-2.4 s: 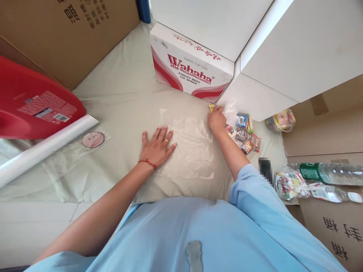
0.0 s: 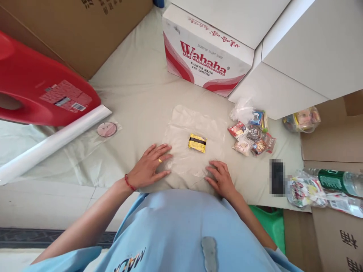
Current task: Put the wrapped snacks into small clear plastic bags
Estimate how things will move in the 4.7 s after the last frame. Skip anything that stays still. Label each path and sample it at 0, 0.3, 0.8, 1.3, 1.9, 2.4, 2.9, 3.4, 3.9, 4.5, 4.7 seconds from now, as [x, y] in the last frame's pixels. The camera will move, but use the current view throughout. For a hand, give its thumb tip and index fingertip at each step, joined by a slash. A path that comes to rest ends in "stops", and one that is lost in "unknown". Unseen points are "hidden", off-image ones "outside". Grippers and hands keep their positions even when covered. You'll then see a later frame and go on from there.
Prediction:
clear plastic bag: [194, 144] [198, 138] [192, 133] [190, 139] [186, 136] [190, 140] [200, 147] [199, 144] [198, 151] [196, 161] [207, 158]
yellow snack packet: [197, 143] [197, 143] [198, 144] [199, 143] [194, 140] [193, 141] [194, 142] [193, 141] [194, 149] [195, 161] [205, 158]
left hand: [169, 168]/[173, 157] [171, 136]/[171, 137] [185, 148]/[191, 143] [194, 152]/[202, 147] [183, 151]/[192, 150] [183, 137]/[180, 140] [193, 157]/[203, 150] [193, 157]/[201, 153] [178, 165]/[185, 164] [195, 162]/[195, 158] [194, 162]/[193, 159]
right hand: [207, 177]/[205, 169] [215, 149]/[210, 149] [208, 124]/[209, 114] [201, 129]/[198, 129] [198, 152]/[187, 146] [196, 153]/[186, 145] [207, 154]/[201, 150] [201, 140]/[198, 140] [184, 146]/[184, 138] [199, 160]/[196, 153] [209, 157]/[204, 150]

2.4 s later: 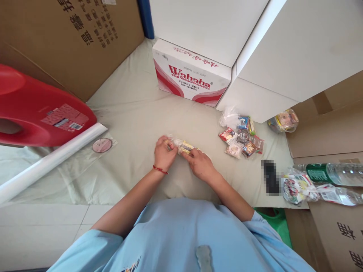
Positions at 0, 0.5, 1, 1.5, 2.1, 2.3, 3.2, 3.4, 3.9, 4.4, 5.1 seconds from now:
clear plastic bag: [181, 147] [191, 152] [190, 150] [189, 157] [188, 166] [197, 163] [233, 138] [240, 134] stops
yellow snack packet: [187, 149] [187, 149] [186, 149] [187, 156] [188, 167] [196, 164] [232, 139] [240, 134] stops
clear plastic bag: hidden hidden hidden hidden hidden hidden hidden [242, 121] [199, 164] [195, 160] [191, 163]
left hand: [177, 146]/[174, 149] [188, 164]/[196, 156] [187, 164]/[195, 159] [173, 174]/[180, 172] [189, 168]/[190, 165] [188, 169]/[188, 166] [184, 167]/[186, 167] [183, 168]/[186, 168] [195, 168]/[196, 166] [192, 168]/[193, 160] [185, 160]/[181, 167]
right hand: [190, 161]/[181, 153] [201, 160]/[195, 157] [194, 146]/[191, 147] [178, 154]/[178, 147] [193, 166]/[190, 160] [202, 162]/[197, 156] [235, 124]/[236, 125] [243, 123]/[243, 125] [196, 168]/[196, 171] [198, 165]/[199, 169] [199, 160]/[201, 159]

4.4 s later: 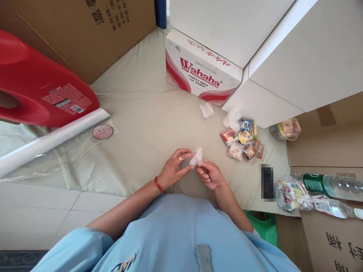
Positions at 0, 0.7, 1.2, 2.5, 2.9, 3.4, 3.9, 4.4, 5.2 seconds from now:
clear plastic bag: [196, 158] [192, 160] [196, 165] [196, 157] [205, 156] [199, 159] [193, 151] [190, 150] [183, 148]
left hand: [193, 165]/[194, 158] [186, 157]/[181, 163] [189, 162]/[183, 164] [188, 150]/[184, 152] [198, 157]/[195, 145] [174, 151]/[170, 154] [175, 160]/[178, 151] [177, 146]/[174, 151] [166, 141]/[169, 143]
right hand: [200, 163]/[200, 167] [200, 158]/[202, 157] [213, 156]/[210, 153] [210, 159]/[210, 155] [215, 161]/[214, 158] [225, 154]/[224, 155] [197, 171]/[195, 158] [200, 164]/[196, 162] [202, 156]/[206, 145]

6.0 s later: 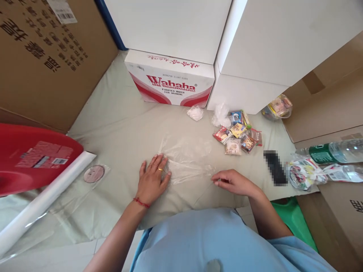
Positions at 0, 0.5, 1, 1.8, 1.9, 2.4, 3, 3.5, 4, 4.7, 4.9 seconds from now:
clear plastic bag: [186, 159] [185, 168] [186, 160] [187, 156] [188, 155] [187, 157] [190, 161] [183, 162] [184, 163] [180, 160] [179, 161]
left hand: [168, 172]/[168, 158] [169, 193]/[163, 167] [172, 185]/[164, 162] [163, 148]/[157, 147] [163, 148]/[154, 144] [167, 150]/[166, 155] [165, 153]/[163, 159] [154, 154]/[156, 155] [163, 153]/[162, 153] [172, 154]/[172, 143] [168, 158]/[167, 146]
right hand: [215, 182]/[210, 181] [209, 165]/[209, 169] [216, 152]/[216, 151] [217, 166]/[220, 169] [218, 168]/[221, 170] [218, 169]/[220, 170] [220, 173]/[223, 174] [217, 175]/[219, 177] [194, 163]/[190, 155] [191, 160]/[190, 149] [202, 157]/[200, 148]

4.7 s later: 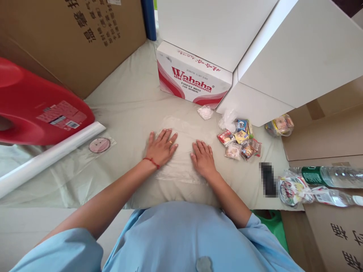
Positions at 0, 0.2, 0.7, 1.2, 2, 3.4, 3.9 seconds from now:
small crumpled plastic wad: [205, 113] [205, 113] [202, 111] [243, 115] hidden [204, 107] [204, 107]
bunch of crumpled plastic bags: [227, 120] [227, 120] [227, 120] [227, 120] hidden [216, 111] [218, 112]
left hand: [176, 144]/[177, 135] [172, 147]/[172, 136] stops
right hand: [192, 154]/[192, 144] [203, 153]/[202, 146] [206, 115]/[203, 112] [244, 117]/[243, 119] unknown

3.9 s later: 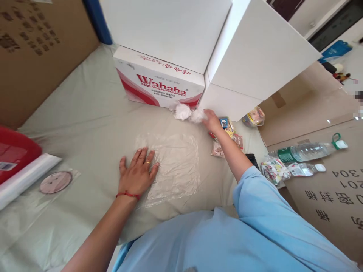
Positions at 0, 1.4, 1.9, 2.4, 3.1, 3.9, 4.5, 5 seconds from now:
clear plastic bag: [223, 135] [223, 135] [223, 135] [225, 138] [230, 140] stops
clear plastic bag: [169, 168] [169, 168] [169, 168] [164, 157] [167, 159] [167, 156] [168, 162] [168, 162]
bunch of crumpled plastic bags: [197, 116] [202, 123] [202, 123] [202, 123] [202, 123] [202, 123] [201, 123] [202, 126]
red and white snack packet: [212, 135] [240, 128] [213, 141] stops
right hand: [203, 121]/[203, 110] [242, 130]/[240, 126] [216, 144]/[214, 138] [229, 143]/[227, 133] [183, 161]/[178, 150] [185, 172]/[186, 159] [203, 128]/[203, 123] [209, 113]/[208, 111]

